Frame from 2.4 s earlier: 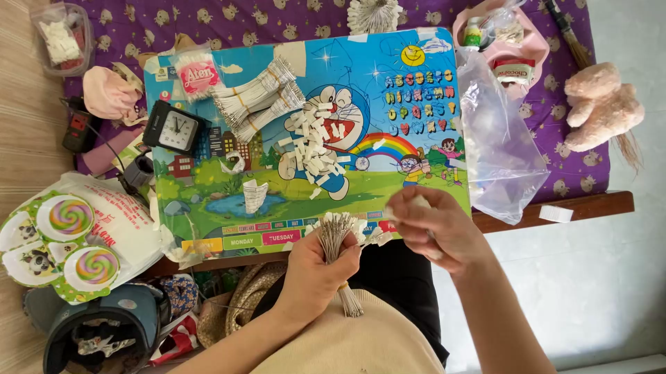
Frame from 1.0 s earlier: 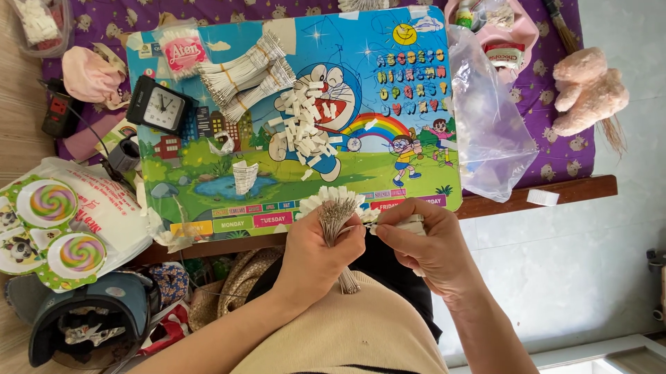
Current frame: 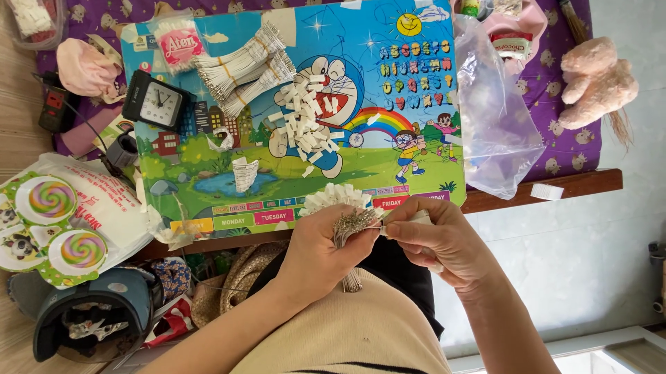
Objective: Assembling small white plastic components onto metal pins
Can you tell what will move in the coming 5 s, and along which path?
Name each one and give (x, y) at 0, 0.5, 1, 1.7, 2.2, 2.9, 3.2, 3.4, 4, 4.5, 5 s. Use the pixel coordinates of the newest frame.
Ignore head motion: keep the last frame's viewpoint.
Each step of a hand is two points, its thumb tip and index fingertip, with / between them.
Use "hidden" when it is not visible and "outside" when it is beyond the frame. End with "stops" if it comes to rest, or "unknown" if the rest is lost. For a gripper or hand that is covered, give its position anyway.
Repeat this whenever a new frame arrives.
bundle of white wires with metal pins: (350, 225) (346, 221) (340, 216) (342, 219) (344, 220) (347, 221) (345, 219) (350, 219) (355, 212) stops
handful of white plastic connectors: (420, 219) (415, 221) (430, 217) (408, 229) (401, 226) (440, 227) (421, 235) (422, 235) (421, 222) (408, 242) (410, 241)
left hand: (376, 229)/(373, 231) (369, 232)/(366, 240) (363, 216)/(369, 221) (370, 223)/(368, 234) (367, 224)/(368, 234) (366, 227)/(368, 231) (371, 228)/(369, 236) (375, 229)/(370, 237) (376, 222)/(360, 235) (375, 223)/(365, 234) (377, 213)/(368, 228)
right hand: (388, 231)/(390, 225) (385, 229)/(385, 224) (435, 194)/(406, 187) (404, 196)/(388, 210) (385, 207)/(374, 221) (436, 200)/(413, 191) (411, 211)/(387, 205) (409, 214)/(411, 221) (391, 213)/(395, 223) (381, 212)/(384, 221) (384, 201)/(383, 215)

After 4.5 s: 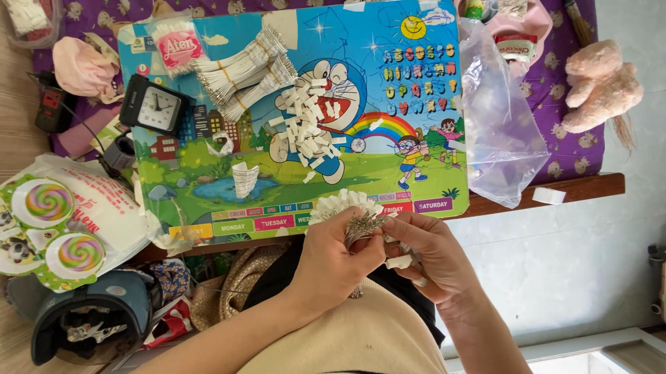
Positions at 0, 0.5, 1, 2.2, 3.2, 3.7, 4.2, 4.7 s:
handful of white plastic connectors: (412, 256) (414, 256) (431, 235) (424, 247) (414, 254) (407, 252) (432, 222) (415, 241)
left hand: (380, 238)/(369, 250) (382, 228)/(372, 243) (372, 232)/(368, 228) (383, 232)/(378, 241) (378, 235)/(370, 245) (374, 229)/(371, 235) (368, 224)/(367, 216) (373, 230)/(369, 224)
right hand: (385, 224)/(388, 234) (388, 213)/(387, 227) (419, 209)/(408, 197) (416, 210)/(399, 224) (396, 215)/(386, 236) (391, 209)/(380, 238) (427, 207)/(415, 186) (391, 212)/(383, 214)

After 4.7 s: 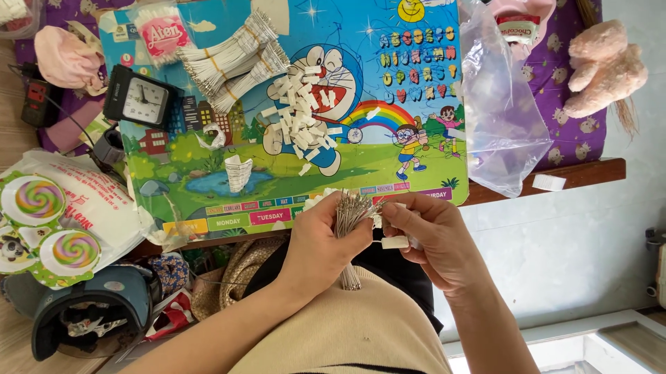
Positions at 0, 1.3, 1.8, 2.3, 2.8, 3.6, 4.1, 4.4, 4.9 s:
handful of white plastic connectors: (414, 237) (413, 225) (404, 222) (436, 220) (415, 241) hidden hidden hidden hidden
left hand: (371, 226)/(366, 220) (372, 230)/(364, 240) (373, 224)/(367, 228) (375, 229)/(369, 229) (373, 226)/(368, 228) (367, 223)/(363, 220) (366, 223)/(366, 219) (367, 216)/(367, 216) (368, 214)/(367, 213)
right hand: (389, 207)/(381, 208) (383, 235)/(379, 215) (382, 225)/(376, 207) (435, 200)/(423, 178) (397, 221)/(389, 215) (387, 224)/(386, 219) (380, 227)/(380, 223) (380, 228)/(382, 225) (384, 224)/(385, 222)

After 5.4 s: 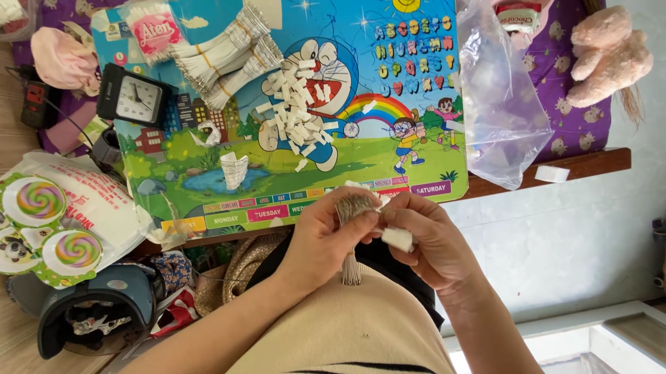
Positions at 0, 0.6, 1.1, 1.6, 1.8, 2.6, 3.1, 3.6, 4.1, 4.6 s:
bundle of white wires with metal pins: (352, 212) (346, 212) (343, 210) (338, 213) (335, 212) (346, 212) (344, 217) (351, 217) (349, 220) (354, 218)
handful of white plastic connectors: hidden (423, 232) (411, 217) (415, 229) (414, 232) (412, 218) (424, 227) (426, 232) (419, 230) (412, 234)
left hand: (377, 216)/(379, 209) (363, 215)/(362, 221) (364, 213)/(357, 225) (359, 216)/(351, 229) (356, 212)/(348, 227) (369, 212)/(369, 205) (368, 226)/(362, 224) (373, 223)/(369, 223) (374, 227)/(367, 234) (372, 224)/(367, 227)
right hand: (385, 220)/(385, 218) (409, 217)/(396, 198) (393, 217)/(381, 194) (409, 203)/(402, 194) (406, 208)/(401, 200) (410, 194)/(404, 186) (412, 218)/(399, 199) (396, 217)/(392, 215) (407, 195)/(397, 209) (395, 188)/(385, 209)

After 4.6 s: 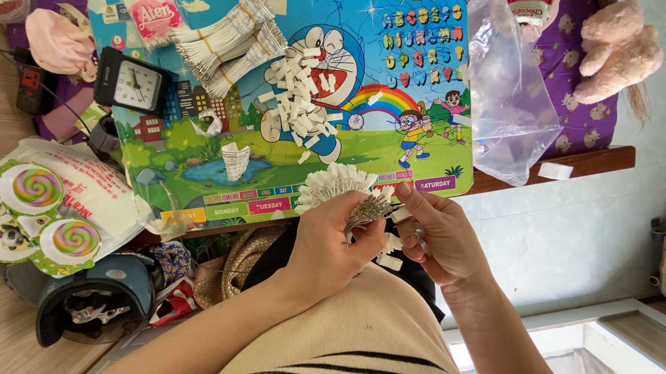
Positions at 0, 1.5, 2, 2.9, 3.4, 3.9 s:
bundle of white wires with metal pins: (360, 213) (351, 208) (353, 210) (345, 202) stops
handful of white plastic connectors: (418, 231) (429, 235) (424, 238) (422, 202) (425, 209) (415, 212)
left hand: (378, 220)/(373, 223) (371, 215)/(368, 223) (373, 210)/(369, 221) (368, 208)/(364, 204) (373, 210)/(371, 214) (377, 213)/(370, 220)
right hand: (401, 183)/(391, 204) (404, 199)/(391, 201) (395, 203)/(384, 202) (407, 202)/(393, 174) (406, 207)/(392, 179) (398, 196)/(390, 186)

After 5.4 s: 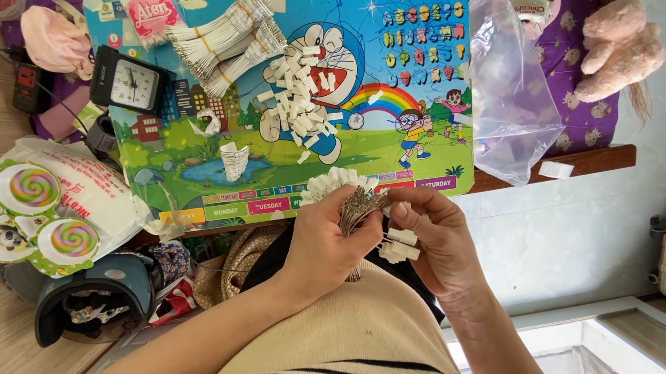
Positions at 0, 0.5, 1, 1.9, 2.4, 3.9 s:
handful of white plastic connectors: (402, 210) (433, 201) (421, 198) hidden hidden (415, 206)
left hand: (376, 217)/(371, 226) (389, 213)/(390, 210) (393, 225)/(388, 221) (380, 212)/(380, 211) (375, 208)/(375, 206) (379, 223)/(370, 226)
right hand: (396, 206)/(392, 194) (434, 192)/(423, 169) (421, 196)/(410, 182) (392, 209)/(391, 192) (393, 214)/(390, 194) (414, 212)/(408, 190)

